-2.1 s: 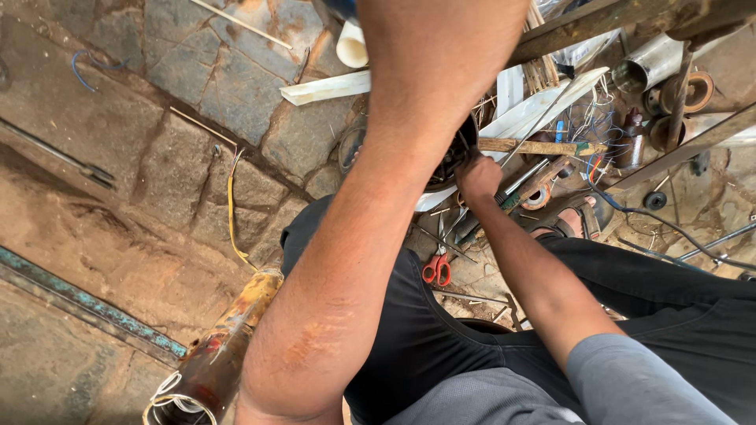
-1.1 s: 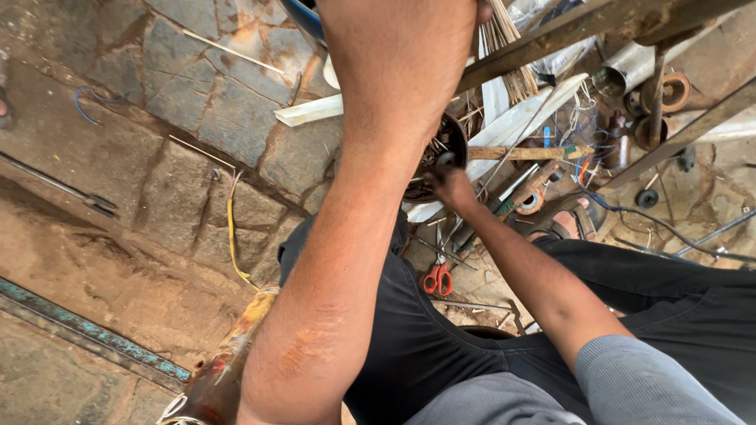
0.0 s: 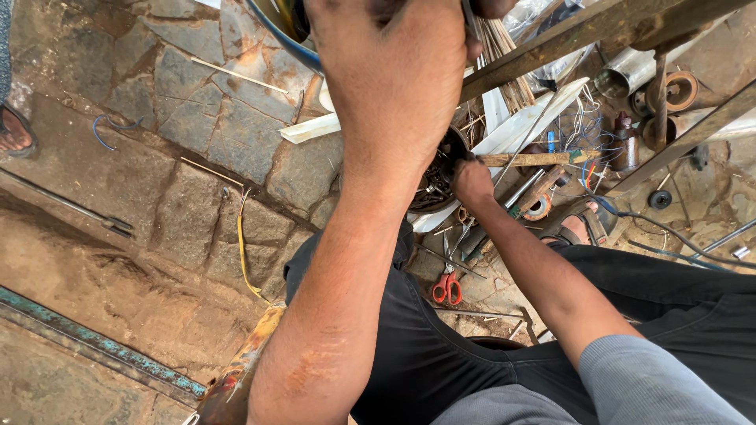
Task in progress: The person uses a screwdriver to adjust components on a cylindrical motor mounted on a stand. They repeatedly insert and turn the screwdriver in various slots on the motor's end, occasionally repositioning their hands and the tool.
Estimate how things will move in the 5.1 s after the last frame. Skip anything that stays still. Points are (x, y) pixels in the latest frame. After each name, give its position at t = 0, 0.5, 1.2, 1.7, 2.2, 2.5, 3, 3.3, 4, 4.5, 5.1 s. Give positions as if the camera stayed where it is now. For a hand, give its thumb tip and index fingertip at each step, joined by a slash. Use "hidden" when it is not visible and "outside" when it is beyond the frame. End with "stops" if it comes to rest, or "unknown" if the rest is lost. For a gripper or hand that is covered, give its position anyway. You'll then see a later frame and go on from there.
green T-handle screwdriver: (470, 21) (490, 15) (495, 29) (518, 31) (524, 39) outside outside hidden hidden hidden hidden
left hand: outside outside outside outside/(538, 4) outside outside outside unknown
right hand: (458, 170)/(462, 169) (445, 205)/(452, 196) (444, 170)/(449, 163) (436, 219)/(452, 211) (451, 205)/(453, 214) (444, 196)/(456, 184) unknown

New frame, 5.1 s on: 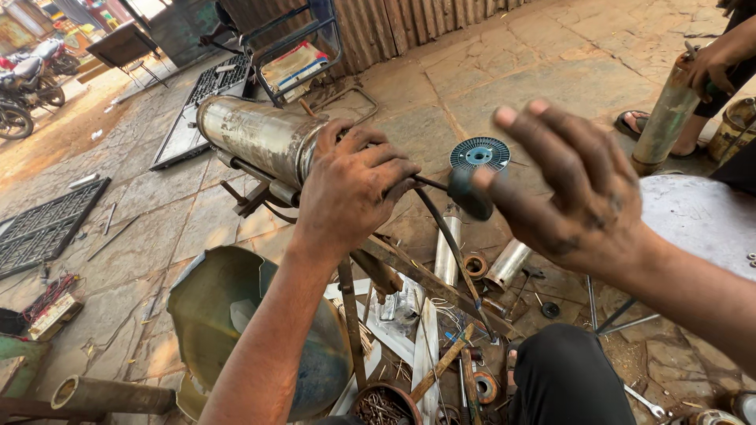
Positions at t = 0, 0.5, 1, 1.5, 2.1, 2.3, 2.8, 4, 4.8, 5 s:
green T-handle screwdriver: (461, 190) (462, 193) (463, 187) (462, 194) (499, 203) (550, 237) (525, 271) (444, 193) (484, 160) (451, 205)
cylindrical metal motor: (281, 142) (276, 147) (263, 149) (264, 146) (267, 148) (269, 151) (280, 146) (251, 149) stops
left hand: (418, 184)/(413, 170) (413, 176)/(415, 169) (412, 170)/(420, 166) (416, 172)/(421, 169) (396, 192)/(306, 144) (382, 180)/(296, 165) (359, 179)/(299, 161) (278, 117)/(337, 119) stops
right hand: (472, 197)/(480, 166) (468, 206)/(468, 129) (471, 200)/(477, 124) (471, 167)/(477, 102) (480, 208)/(505, 171) (576, 227)/(589, 208) (550, 252)/(538, 261) (457, 197)/(449, 184) (427, 198)/(470, 213) (421, 229)/(469, 230)

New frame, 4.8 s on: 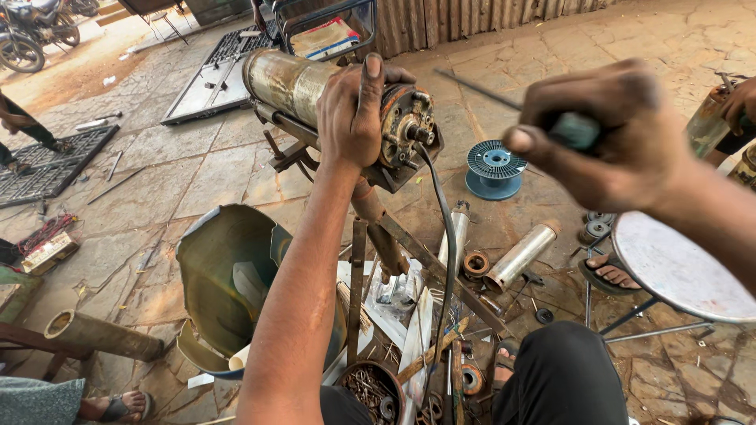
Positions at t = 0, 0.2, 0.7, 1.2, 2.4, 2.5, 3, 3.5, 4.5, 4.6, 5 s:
green T-handle screwdriver: (555, 123) (514, 163) (485, 167) (482, 156) (515, 150) (513, 150) (518, 144) (589, 152) (553, 208) (552, 201) (551, 186)
cylindrical metal motor: (326, 97) (327, 97) (324, 95) (325, 98) (328, 97) (327, 97) (321, 94) (325, 97) (339, 85) stops
left hand: (370, 62)/(407, 82) (370, 61)/(406, 84) (369, 60)/(406, 82) (373, 63)/(408, 82) (379, 68)/(414, 83) (386, 69)/(416, 80) (401, 123)/(414, 100) (389, 114)/(414, 96) (416, 103)/(423, 85) (420, 105)/(426, 83) (421, 99)/(432, 83)
right hand: (496, 151)/(528, 172) (483, 179)/(523, 188) (462, 193)/(494, 186) (453, 190)/(494, 186) (484, 187)/(531, 187) (485, 187)/(532, 187) (486, 181)/(529, 178) (525, 175)/(558, 170) (555, 216)/(548, 190) (551, 211)/(551, 185) (549, 191)/(542, 173)

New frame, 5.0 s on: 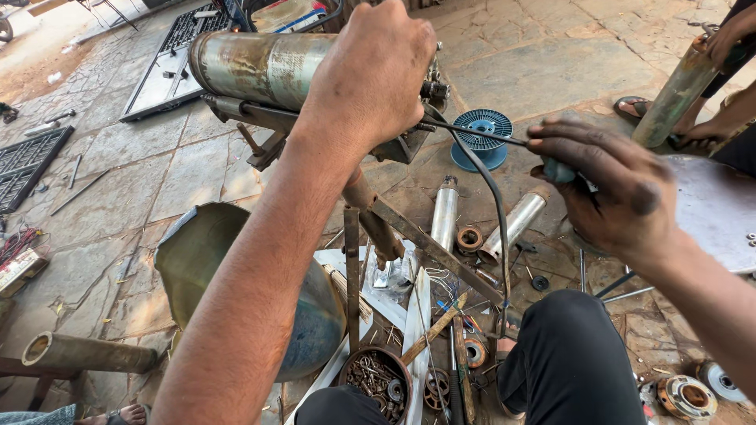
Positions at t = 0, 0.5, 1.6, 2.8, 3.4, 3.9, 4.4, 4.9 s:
green T-handle screwdriver: (546, 158) (548, 127) (546, 142) (557, 117) (551, 129) (543, 135) (539, 131) (539, 141)
left hand: (399, 76)/(410, 56) (396, 69)/(402, 58) (411, 69)/(429, 41) (413, 66)/(433, 39) (409, 66)/(423, 36) (399, 68)/(405, 57) (402, 71)/(410, 54) (402, 70)/(420, 60)
right hand: (544, 164)/(535, 146) (556, 160)/(572, 111) (547, 199)/(580, 117) (572, 154)/(582, 93) (572, 153)/(578, 100) (552, 188)/(566, 113) (552, 170)/(572, 90) (573, 113)/(562, 153)

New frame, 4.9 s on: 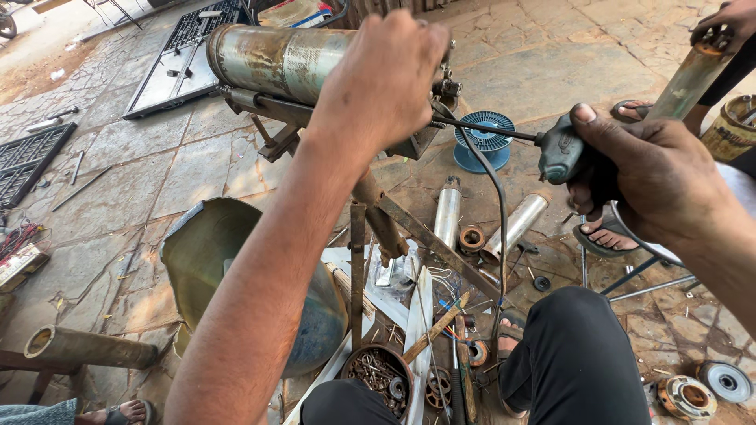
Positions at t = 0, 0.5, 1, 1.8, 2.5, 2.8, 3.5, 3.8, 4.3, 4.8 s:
green T-handle screwdriver: (547, 142) (540, 137) (540, 137) (540, 142) (533, 142) (531, 151) (534, 149) (532, 147) (530, 160) (555, 175)
left hand: (414, 69)/(432, 60) (504, 151)/(515, 127) (504, 153)/(518, 116) (500, 145)/(518, 115) (499, 145)/(516, 114) (500, 145)/(515, 118) (498, 149)/(512, 121) (493, 150)/(509, 120) (493, 151)/(510, 123) (515, 182)/(532, 155)
right hand: (582, 115)/(570, 154) (590, 121)/(585, 152) (576, 121)/(594, 144) (563, 161)/(590, 96) (563, 165)/(577, 102) (561, 134)/(595, 137) (550, 129)/(593, 156) (526, 196)/(549, 110) (546, 199)/(531, 143) (534, 201)/(576, 128)

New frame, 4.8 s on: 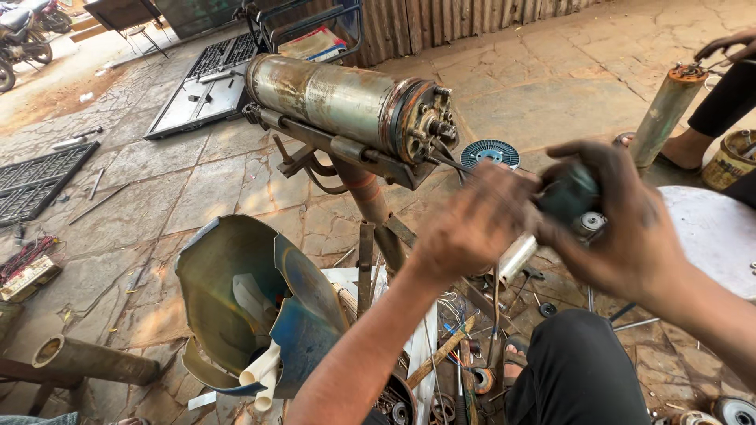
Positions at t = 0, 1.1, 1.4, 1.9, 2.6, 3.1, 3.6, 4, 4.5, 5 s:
green T-handle screwdriver: (555, 191) (531, 160) (537, 150) (535, 135) (542, 146) (538, 146) (549, 134) (560, 129) (566, 121) (561, 133)
left hand: (518, 197)/(533, 172) (503, 151)/(519, 130) (500, 146)/(516, 123) (501, 140)/(513, 116) (493, 140)/(508, 116) (493, 138)/(508, 115) (492, 128)/(510, 105) (492, 125)/(500, 113) (487, 122)/(494, 109) (486, 122)/(490, 109)
right hand: (536, 214)/(573, 148) (550, 180)/(565, 148) (553, 139)/(580, 113) (518, 150)/(567, 81) (559, 117)/(601, 61) (558, 159)/(549, 128) (561, 142)/(582, 110) (574, 148)/(600, 120) (597, 122)/(592, 134) (583, 127)/(594, 118)

